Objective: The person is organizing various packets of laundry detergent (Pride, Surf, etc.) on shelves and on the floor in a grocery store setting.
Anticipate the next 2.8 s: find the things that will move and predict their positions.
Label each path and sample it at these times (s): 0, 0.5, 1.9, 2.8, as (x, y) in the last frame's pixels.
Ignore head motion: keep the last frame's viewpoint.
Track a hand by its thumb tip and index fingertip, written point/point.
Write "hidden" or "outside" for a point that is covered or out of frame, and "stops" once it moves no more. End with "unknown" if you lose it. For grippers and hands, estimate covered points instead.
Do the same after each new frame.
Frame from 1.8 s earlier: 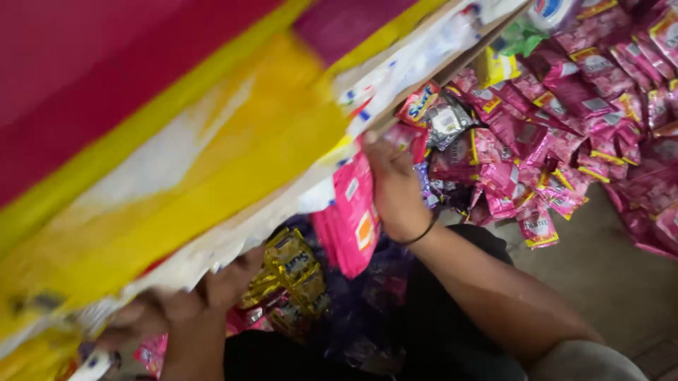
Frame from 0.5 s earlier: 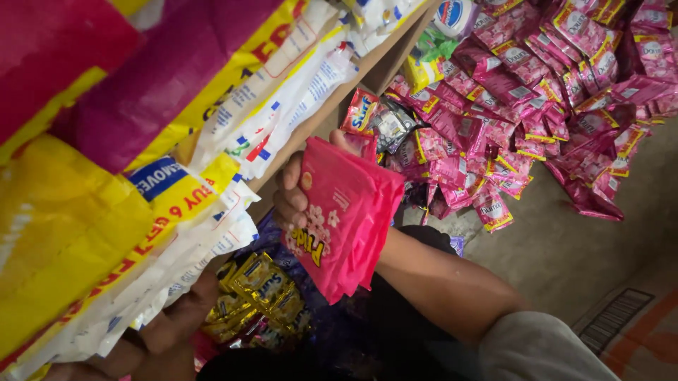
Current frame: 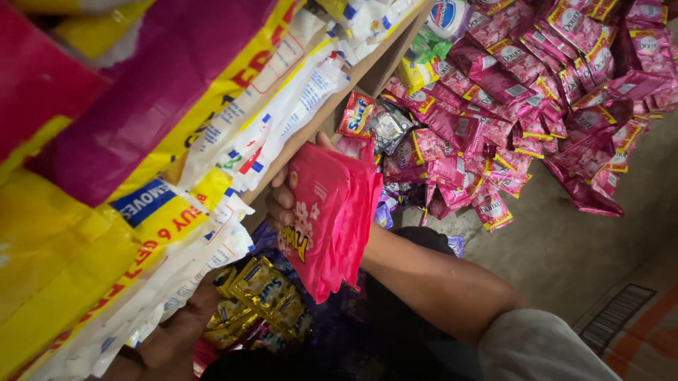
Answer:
pink Pride sachet bundle: (328, 220) (326, 216) outside outside
right hand: (325, 137)/(284, 185) (324, 142)/(295, 186) outside outside

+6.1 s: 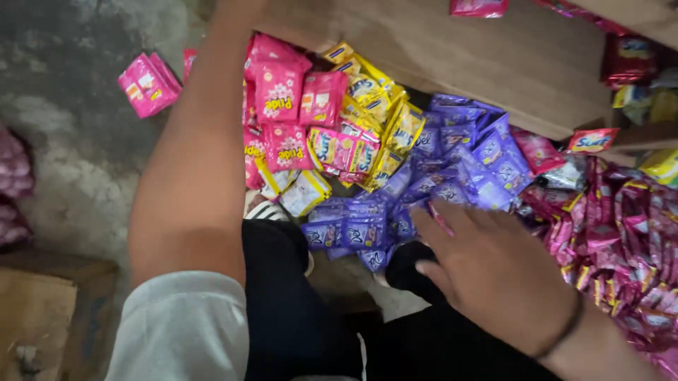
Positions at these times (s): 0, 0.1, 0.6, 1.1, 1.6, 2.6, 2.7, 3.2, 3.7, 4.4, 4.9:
pink Pride sachet bundle: (286, 146) (286, 146) (290, 138) (348, 128) (417, 133) (410, 130) (408, 133) (409, 147) (400, 134) (434, 113) (400, 131)
right hand: (422, 271)/(419, 215) (422, 268)/(413, 216) (407, 234)/(399, 186) (397, 210)/(395, 172) (447, 127)/(435, 119) (475, 100)/(466, 108) (442, 130)/(441, 105) (415, 164)/(414, 131) (434, 134)/(424, 120) (484, 93)/(458, 94) (440, 149)/(423, 128)

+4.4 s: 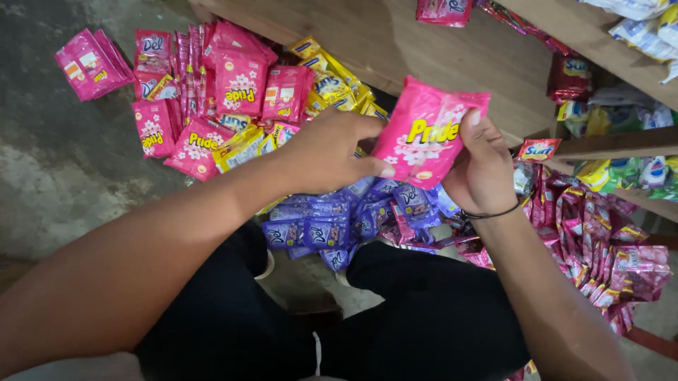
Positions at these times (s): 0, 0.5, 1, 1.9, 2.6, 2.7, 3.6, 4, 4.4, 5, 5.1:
pink Pride sachet bundle: (429, 132) (395, 150) (392, 113) (394, 123) (381, 139) (376, 141) outside outside outside hidden hidden
left hand: (389, 176)/(389, 146) (369, 112)/(380, 120) (379, 83)/(385, 76) (386, 90)/(395, 89) (395, 95)/(394, 102) (395, 93)/(394, 106) outside outside (335, 55)/outside (320, 107)/(311, 63) (307, 119)/(304, 99)
right hand: (475, 113)/(449, 111) (432, 169)/(420, 149) (413, 159)/(418, 114) (428, 146)/(423, 120) (363, 194)/(403, 107) (356, 192)/(408, 99) outside outside outside outside outside

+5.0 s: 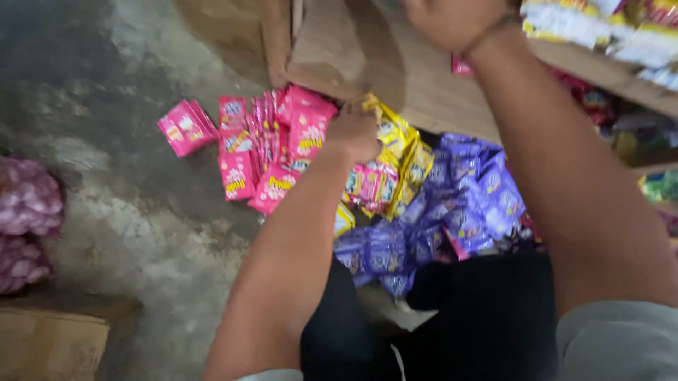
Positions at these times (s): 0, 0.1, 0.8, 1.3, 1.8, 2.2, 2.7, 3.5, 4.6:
pink Pride sachet bundle: (339, 134) (339, 134) (355, 139) (378, 131) (451, 138) (475, 164) (476, 155) (471, 159) (447, 128)
left hand: (381, 142)/(371, 110) (369, 152)/(363, 138) (362, 179)/(346, 165) (379, 161)/(367, 140) (478, 150)/(477, 123) (507, 180)/(499, 119) (497, 164)/(487, 117) (485, 168)/(486, 146) (458, 90)/(458, 95)
right hand: (396, 15)/(408, 8) (413, 39)/(420, 27) (360, 136)/(368, 133) (384, 135)/(393, 127) (483, 156)/(486, 128) (500, 167)/(514, 123) (514, 161)/(526, 119) (534, 137)/(501, 130) (529, 126)/(500, 128)

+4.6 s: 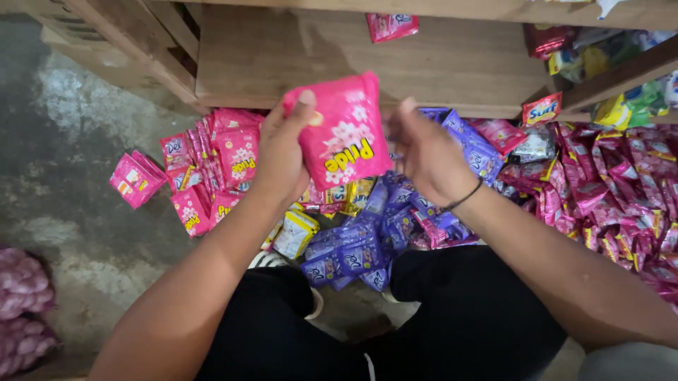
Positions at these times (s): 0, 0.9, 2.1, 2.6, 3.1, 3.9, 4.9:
pink Pride sachet bundle: (339, 129) (337, 140) (335, 106) (404, 101) (426, 100) (342, 152) outside
left hand: (310, 97)/(319, 98) (316, 111)/(332, 105) (366, 146)/(344, 102) (383, 163)/(367, 125) (385, 158)/(368, 123) (352, 189)/(281, 112) outside
right hand: (413, 103)/(386, 114) (382, 140)/(376, 121) (419, 104)/(416, 85) (451, 88)/(424, 77) (448, 87)/(423, 79) (360, 121)/(360, 75) (314, 166)/(297, 127)

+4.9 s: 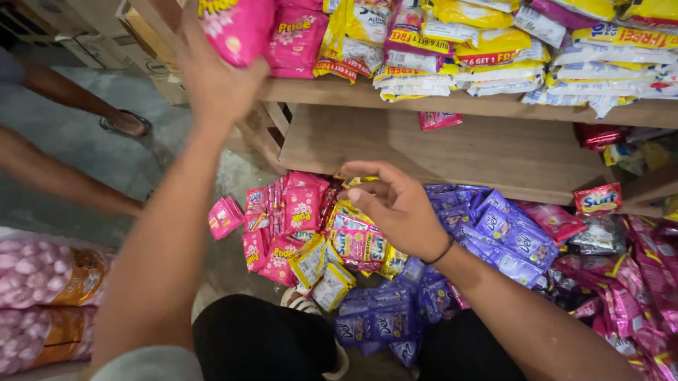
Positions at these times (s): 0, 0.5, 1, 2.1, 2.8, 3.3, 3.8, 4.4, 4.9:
pink Pride sachet bundle: (235, 23) (245, 42) hidden hidden (220, 59) stops
pink Pride sachet bundle: (302, 208) (302, 208) (302, 208) (301, 184) (350, 183) (369, 191) (356, 195) (356, 191) (366, 195)
left hand: (252, 66)/(192, 4) (246, 37)/(226, 24) unknown
right hand: (355, 195)/(348, 168) (353, 211)/(346, 186) (372, 215)/(364, 191) (388, 265)/(379, 232) (351, 229)/(359, 179) (374, 213)/(382, 184) (366, 220)/(374, 191) (370, 222)/(373, 186) (376, 215)/(379, 172)

